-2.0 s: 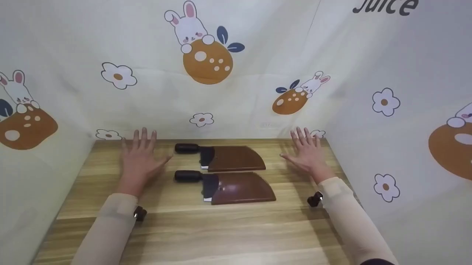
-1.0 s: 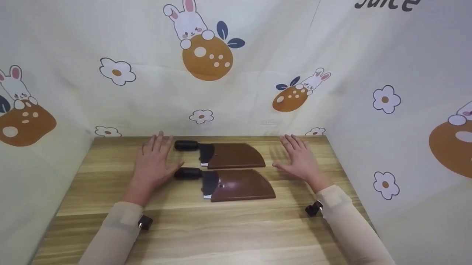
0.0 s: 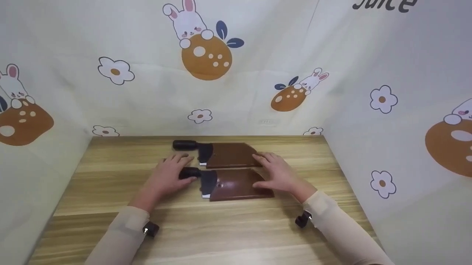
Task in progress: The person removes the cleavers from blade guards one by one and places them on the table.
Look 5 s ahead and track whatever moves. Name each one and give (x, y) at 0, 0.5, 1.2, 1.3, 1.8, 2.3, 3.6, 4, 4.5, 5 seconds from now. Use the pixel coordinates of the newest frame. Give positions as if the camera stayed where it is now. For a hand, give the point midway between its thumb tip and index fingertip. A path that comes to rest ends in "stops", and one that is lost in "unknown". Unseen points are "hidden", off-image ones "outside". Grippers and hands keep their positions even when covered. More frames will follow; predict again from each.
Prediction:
right hand: (251, 172) (239, 182) (228, 188) (227, 188) (225, 187) (227, 186) (233, 180) stops

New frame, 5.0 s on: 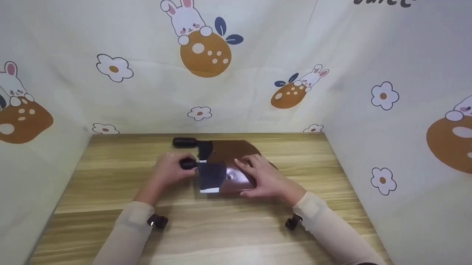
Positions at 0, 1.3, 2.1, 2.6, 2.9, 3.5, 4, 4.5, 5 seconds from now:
black-handled cleaver: (212, 175) (209, 176) (207, 177) (207, 178) (208, 177) (207, 177) (202, 177) (199, 177) (193, 179)
brown leather blade guard: (246, 180) (251, 181) (255, 180) (256, 182) (257, 182) (258, 181) (262, 180) (265, 180) (267, 182)
left hand: (193, 169) (188, 169) (186, 170) (186, 170) (188, 167) (186, 168) (181, 169) (177, 169) (172, 171)
right hand: (235, 179) (240, 180) (245, 180) (246, 181) (247, 181) (248, 180) (251, 179) (254, 179) (257, 181)

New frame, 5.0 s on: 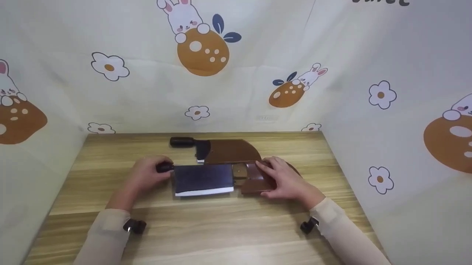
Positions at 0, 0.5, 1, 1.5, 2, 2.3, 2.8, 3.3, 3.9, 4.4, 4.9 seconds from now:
left hand: (170, 171) (168, 174) (168, 176) (168, 178) (168, 179) (169, 175) (173, 162) (181, 149) (189, 144) (190, 143) (193, 143)
right hand: (256, 180) (260, 182) (260, 185) (258, 188) (258, 188) (258, 185) (259, 171) (249, 162) (232, 152) (220, 154) (217, 154)

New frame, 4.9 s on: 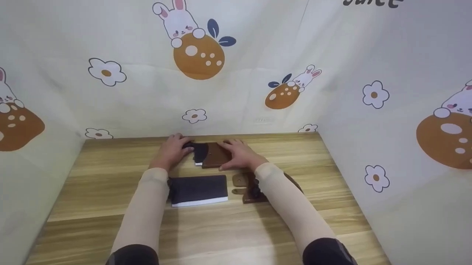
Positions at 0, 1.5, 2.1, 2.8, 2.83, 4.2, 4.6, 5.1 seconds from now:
brown leather blade guard: (224, 155) (232, 152) (233, 153) (235, 152) stops
right hand: (215, 157) (223, 155) (224, 155) (226, 154) stops

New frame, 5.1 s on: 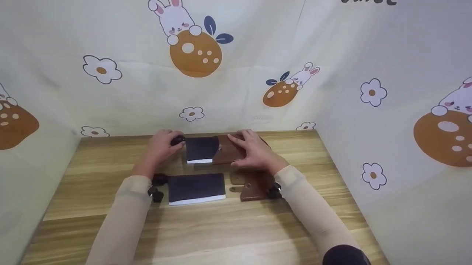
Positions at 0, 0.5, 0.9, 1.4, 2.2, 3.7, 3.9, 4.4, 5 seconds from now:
black-handled cleaver: (201, 148) (200, 149) (199, 148) (197, 149) (197, 150) (192, 150) (192, 150) (189, 150) (185, 151)
brown leather blade guard: (236, 151) (237, 151) (238, 151) (238, 152) (243, 152) (248, 151) (249, 150) (251, 150) (257, 149)
left hand: (181, 141) (179, 142) (179, 142) (176, 142) (176, 143) (170, 144) (170, 143) (166, 143) (163, 144)
right hand: (227, 152) (227, 152) (228, 153) (229, 153) (232, 155) (238, 154) (239, 153) (241, 152) (248, 151)

